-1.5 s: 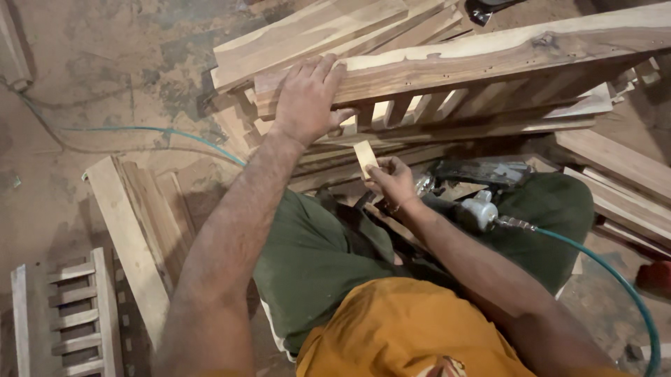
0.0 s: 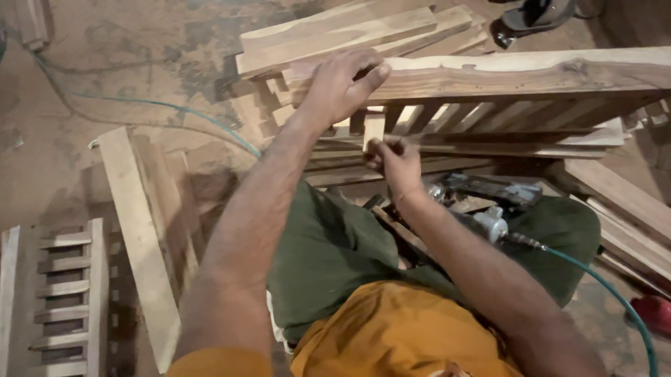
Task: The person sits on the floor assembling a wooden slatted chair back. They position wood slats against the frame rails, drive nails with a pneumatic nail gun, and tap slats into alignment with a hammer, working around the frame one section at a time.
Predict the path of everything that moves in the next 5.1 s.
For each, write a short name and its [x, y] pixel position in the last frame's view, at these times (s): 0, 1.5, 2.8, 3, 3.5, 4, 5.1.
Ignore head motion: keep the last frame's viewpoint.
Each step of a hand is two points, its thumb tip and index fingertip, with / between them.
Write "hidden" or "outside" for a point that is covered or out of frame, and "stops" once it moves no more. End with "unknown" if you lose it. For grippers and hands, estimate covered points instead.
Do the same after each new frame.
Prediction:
wooden slatted chair back: [477, 99] [440, 106] [484, 100] [484, 94] [489, 103] [486, 97] [465, 102]
pneumatic nail gun: [472, 207] [472, 207] [466, 206] [463, 207] [463, 208] [496, 154] [540, 90]
small pale wood block: [373, 131] [344, 146] [355, 194] stops
left hand: [385, 71]/[378, 65] [373, 57]/[376, 53] [393, 117]/[381, 66] [395, 110]/[379, 65] [394, 116]/[380, 72] [390, 111]/[381, 67] [376, 93]/[384, 61]
right hand: [375, 140]/[376, 141] [339, 140]/[343, 141] [423, 221]/[432, 196] [427, 230]/[431, 206] [427, 209]/[435, 197] [478, 178]/[484, 158] [532, 83]/[537, 68]

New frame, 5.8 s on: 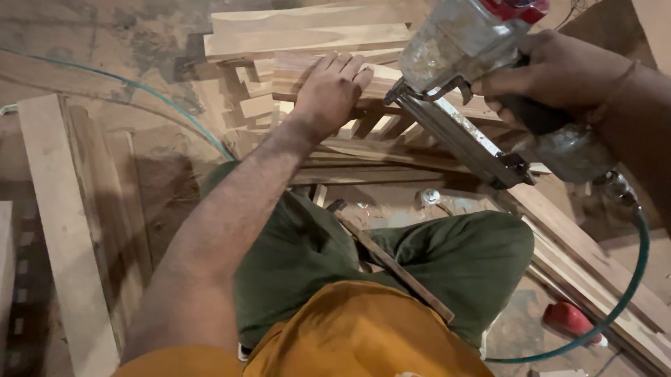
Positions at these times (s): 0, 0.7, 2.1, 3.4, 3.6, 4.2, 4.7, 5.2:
wooden slatted chair back: [440, 117] [431, 115] [434, 117] [455, 119] [452, 126] [449, 120] [445, 117] [446, 114]
pneumatic nail gun: [503, 99] [492, 94] [483, 92] [515, 350] [503, 356] [523, 327] stops
wooden-handled hammer: [391, 264] [391, 264] [391, 264] [391, 264] [391, 264] [375, 240] [466, 150] [473, 135]
left hand: [358, 97]/[368, 68] [352, 92]/[363, 49] [357, 107]/[360, 40] [370, 118]/[366, 61] [372, 116]/[362, 56] [383, 81]/[367, 57] [386, 84]/[368, 62] [384, 85]/[366, 64]
right hand: [488, 92]/[490, 93] [468, 100]/[471, 92] [468, 97]/[463, 99] [479, 327]/[487, 336] [498, 314]/[510, 322] [360, 244]/[357, 238] [435, 167]/[443, 154] [439, 166]/[440, 149]

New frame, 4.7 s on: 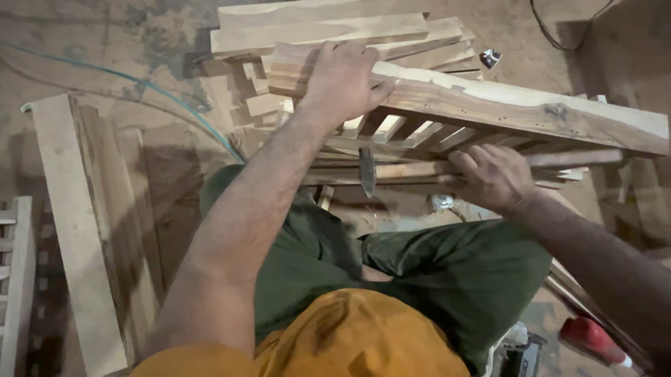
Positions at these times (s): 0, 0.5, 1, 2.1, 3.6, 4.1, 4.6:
wooden slatted chair back: [456, 120] [457, 117] [459, 117] [459, 124] [485, 127] [485, 122] [490, 125]
wooden-handled hammer: [472, 165] [483, 146] [479, 164] [430, 293] [407, 296] stops
left hand: [392, 84]/[373, 59] [390, 85]/[371, 62] [386, 72]/[374, 54] [339, 111]/[326, 50] [378, 123]/[365, 61] stops
right hand: [443, 175]/[453, 161] [449, 173]/[450, 154] [449, 160]/[462, 151] [397, 249]/[401, 255] [386, 113]/[373, 111] [387, 115]/[377, 114] [385, 112]/[370, 122]

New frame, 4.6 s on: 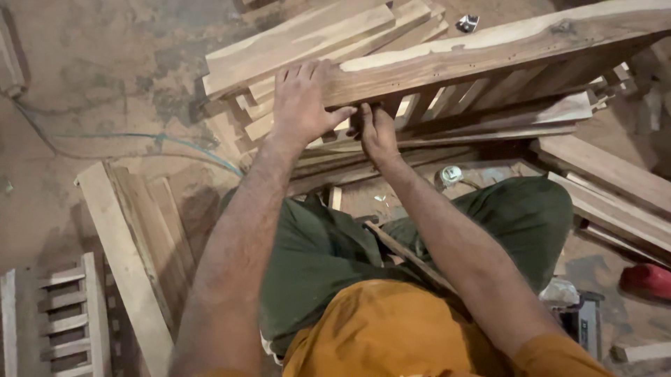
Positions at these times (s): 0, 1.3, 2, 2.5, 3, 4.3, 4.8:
wooden-handled hammer: [419, 264] [419, 264] [441, 263] [439, 234] [400, 224] [415, 254] [416, 255]
left hand: [352, 114]/[326, 62] [354, 115]/[326, 60] [343, 75]/[330, 63] [373, 111]/[325, 58] [368, 110]/[326, 62] [374, 114]/[335, 74] [372, 105]/[338, 78]
right hand: [363, 100]/[354, 113] [377, 187]/[382, 182] [382, 219]/[382, 219] [405, 187]/[394, 177] [396, 171]/[390, 158] [388, 225]/[382, 232] [379, 219]/[381, 232]

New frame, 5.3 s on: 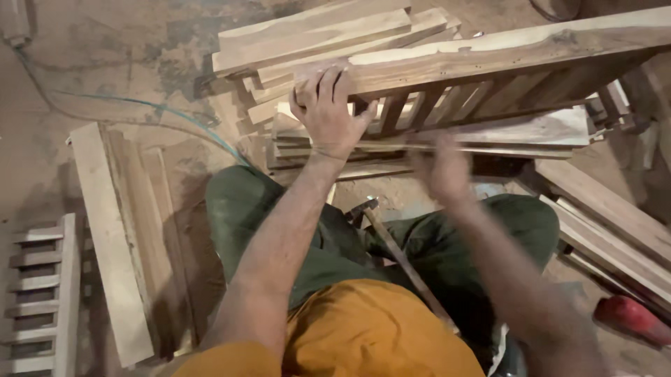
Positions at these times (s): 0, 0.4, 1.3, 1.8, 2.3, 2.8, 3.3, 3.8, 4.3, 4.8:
wooden slatted chair back: [472, 82] [469, 85] [478, 89] [476, 90] [476, 89] [474, 89] [471, 91] [434, 114] [465, 88] [457, 88]
pneumatic nail gun: [545, 337] [545, 337] [545, 337] [545, 337] [545, 337] [545, 337] [545, 337] [532, 352] [605, 315] [580, 59]
left hand: [374, 103]/[348, 73] [350, 131]/[328, 76] [376, 91]/[313, 58] [376, 92]/[319, 60] [375, 97]/[318, 60] [374, 100]/[319, 62] [371, 93]/[318, 60] [354, 100]/[307, 66] [372, 95]/[322, 57] [375, 92]/[322, 57]
right hand: [413, 145]/[419, 140] [441, 77]/[459, 28] [438, 78]/[471, 39] [438, 77]/[471, 41] [439, 77]/[471, 39] [444, 79]/[475, 38] [568, 255]/[580, 253] [501, 345]/[530, 333] [546, 309]/[565, 300] [631, 116]/[642, 92]

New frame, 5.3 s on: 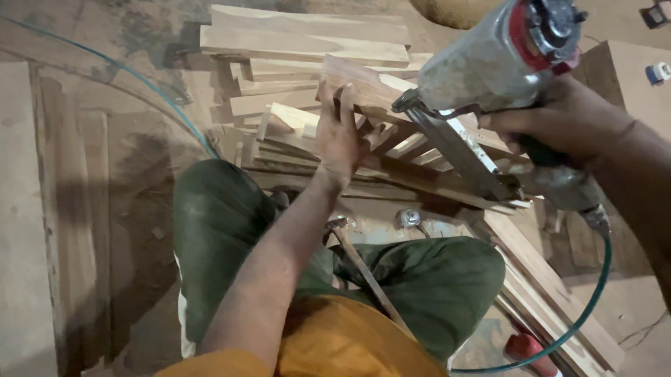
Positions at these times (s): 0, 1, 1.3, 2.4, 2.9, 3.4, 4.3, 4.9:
wooden slatted chair back: [456, 141] [455, 139] [455, 141] [456, 146] [452, 149] [467, 145] [460, 150] [426, 165]
pneumatic nail gun: [514, 120] [493, 107] [509, 116] [488, 108] [619, 218] outside outside hidden
left hand: [381, 128]/[348, 85] [378, 127]/[345, 81] [370, 128]/[347, 80] [364, 132]/[344, 83] [362, 136]/[346, 89] [371, 123]/[369, 65] [348, 121]/[369, 67] [324, 149]/[324, 129]
right hand: [492, 126]/[490, 109] [473, 121]/[479, 118] [476, 115]/[480, 113] [461, 101]/[465, 99] [573, 191]/[578, 193] outside [471, 355]/[479, 359] [379, 233]/[396, 200]

